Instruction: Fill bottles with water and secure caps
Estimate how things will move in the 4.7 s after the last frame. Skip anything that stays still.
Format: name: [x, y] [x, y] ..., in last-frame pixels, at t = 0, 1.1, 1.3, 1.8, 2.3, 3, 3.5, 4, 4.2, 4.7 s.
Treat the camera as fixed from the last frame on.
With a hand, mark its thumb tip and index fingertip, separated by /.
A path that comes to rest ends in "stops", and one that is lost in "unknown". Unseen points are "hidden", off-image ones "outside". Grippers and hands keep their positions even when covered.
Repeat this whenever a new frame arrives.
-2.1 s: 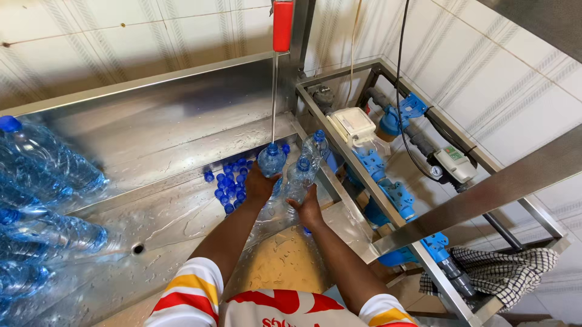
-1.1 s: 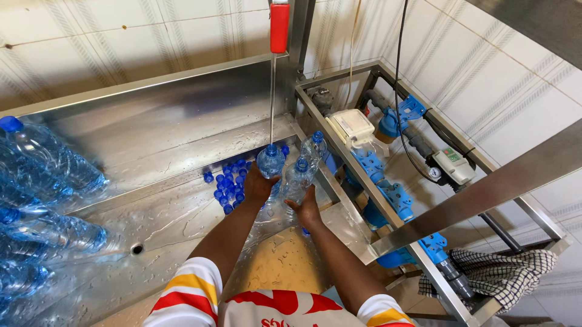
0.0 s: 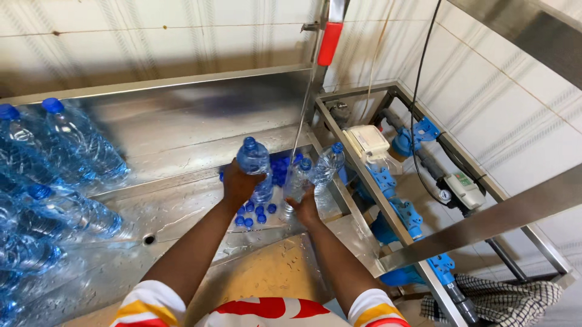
clear plastic bottle: [255, 166] [123, 186] stops
clear plastic bottle: [327, 165] [327, 165] [327, 165] [327, 165] [324, 172] [322, 190] stops
pile of blue bottle caps: [268, 186] [268, 186] [268, 186] [268, 186] [268, 186] [268, 186] [249, 185] [262, 181] [258, 179] [251, 185]
left hand: [266, 172]/[248, 161] [148, 186]/[116, 186] [146, 188]/[104, 188] [159, 205]/[146, 209] [199, 201]/[203, 208] [251, 229]/[231, 207] [264, 219]/[263, 207] [265, 183]/[266, 169] [250, 187]/[254, 178] [256, 233]/[262, 221]
right hand: [285, 198]/[305, 180] [280, 196]/[300, 182] [277, 195]/[298, 180] [328, 195]/[333, 203] [317, 178]/[345, 158] [311, 212]/[337, 190] [331, 214]/[340, 199] stops

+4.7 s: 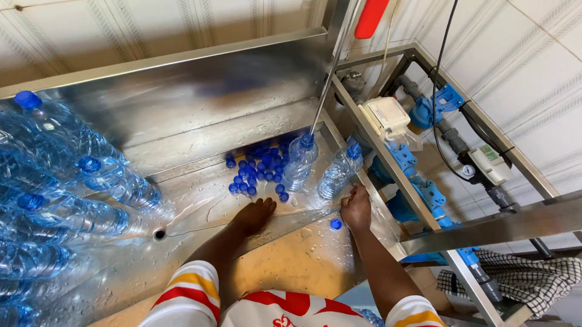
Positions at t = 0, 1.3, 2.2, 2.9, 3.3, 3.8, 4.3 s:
pile of blue bottle caps: [259, 170] [271, 160] [262, 159] [265, 157] [259, 161] [261, 158] [256, 166]
left hand: [268, 219]/[273, 207] [278, 148]/[271, 144] [260, 183]/[255, 174] [260, 172]/[260, 170] [269, 185]/[267, 184] [271, 165]/[270, 165] [284, 177]/[293, 154]

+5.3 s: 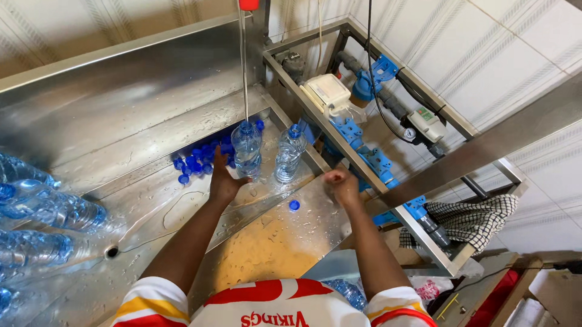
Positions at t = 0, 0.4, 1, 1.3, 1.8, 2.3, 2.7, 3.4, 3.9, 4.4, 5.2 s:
left hand: [252, 178]/[218, 145] [251, 176]/[222, 160] [223, 173]/[230, 178] [262, 166]/[230, 134] [260, 156]/[234, 143] [260, 157]/[238, 144] [259, 155]/[237, 143] [259, 155]/[239, 144] [259, 156]/[239, 143] [260, 155]/[239, 143] [255, 160]/[230, 148]
right hand: [326, 176]/[328, 174] [289, 210]/[286, 197] [304, 166]/[305, 164] [274, 171]/[302, 144] [273, 166]/[291, 149] [273, 167]/[290, 145] [273, 168]/[289, 146] [273, 168]/[290, 146] [275, 169]/[289, 149] [274, 168]/[289, 148] [268, 169]/[285, 149]

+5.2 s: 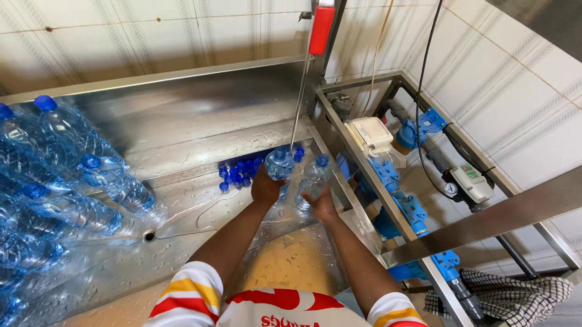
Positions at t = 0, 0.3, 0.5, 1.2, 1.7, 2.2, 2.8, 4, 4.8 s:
clear plastic bottle: [279, 168] [222, 184] [172, 196] [126, 208] [167, 177] stops
clear plastic bottle: [313, 181] [289, 173] [285, 169] [289, 169] stops
left hand: [290, 180]/[270, 165] [235, 193]/[213, 181] [189, 203]/[158, 197] [140, 213]/[102, 212] [183, 186]/[159, 177] [200, 198]/[178, 196] [330, 267]/[331, 256] outside outside
right hand: [299, 191]/[320, 176] [278, 187]/[298, 172] [271, 185]/[291, 170] [273, 186]/[299, 171] [294, 195]/[330, 186] [278, 236]/[281, 222] outside outside outside

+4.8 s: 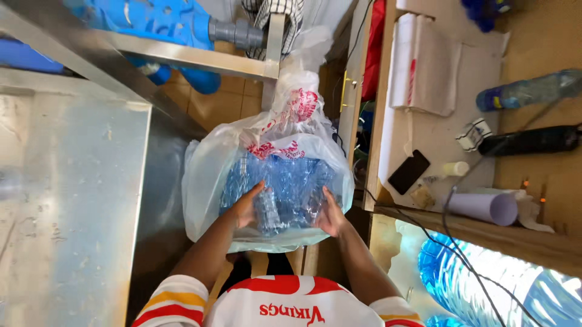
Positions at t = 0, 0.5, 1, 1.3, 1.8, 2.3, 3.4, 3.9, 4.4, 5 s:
bunch of empty plastic bottles: [289, 198] [270, 191] outside outside outside stops
bunch of empty plastic bottles: hidden hidden hidden hidden hidden [263, 186] [243, 197] [243, 199] [242, 203] [277, 178]
left hand: [261, 177]/[267, 182] [218, 252]/[193, 195] outside outside outside [92, 245]/[79, 235] [234, 184]/[212, 183] [214, 173]/[216, 178] [213, 179]/[214, 187] [219, 212]/[209, 170]
right hand: [327, 183]/[313, 187] [320, 204]/[323, 203] outside outside outside [303, 194]/[303, 198] [252, 188]/[269, 178] [253, 180]/[269, 186] [263, 190]/[256, 189] [312, 202]/[310, 232]

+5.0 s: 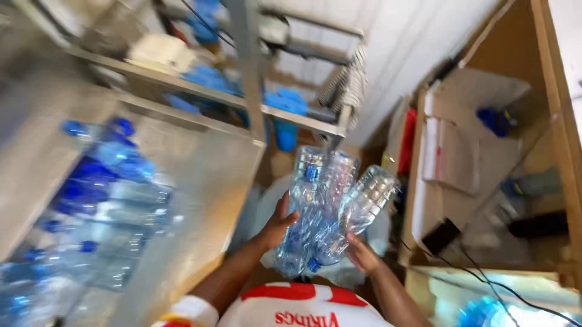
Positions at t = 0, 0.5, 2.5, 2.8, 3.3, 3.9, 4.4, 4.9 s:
bunch of empty plastic bottles: [329, 211] [78, 242] hidden hidden hidden hidden hidden [56, 264]
bunch of empty plastic bottles: hidden hidden [332, 239] [341, 235] [331, 242] [334, 237] [332, 249] [267, 210]
left hand: [297, 212]/[289, 193] [33, 273]/[57, 260] [329, 247]/[322, 249] [343, 206]/[332, 202] [324, 243]/[303, 236] [325, 240]/[317, 237] [329, 237]/[308, 240] [243, 271]/[231, 215]
right hand: [353, 231]/[349, 255] [89, 225]/[110, 201] [353, 261]/[355, 262] [353, 253]/[366, 252] [341, 256]/[362, 252] [351, 231]/[353, 237] [360, 252]/[357, 258] [294, 219]/[309, 238]

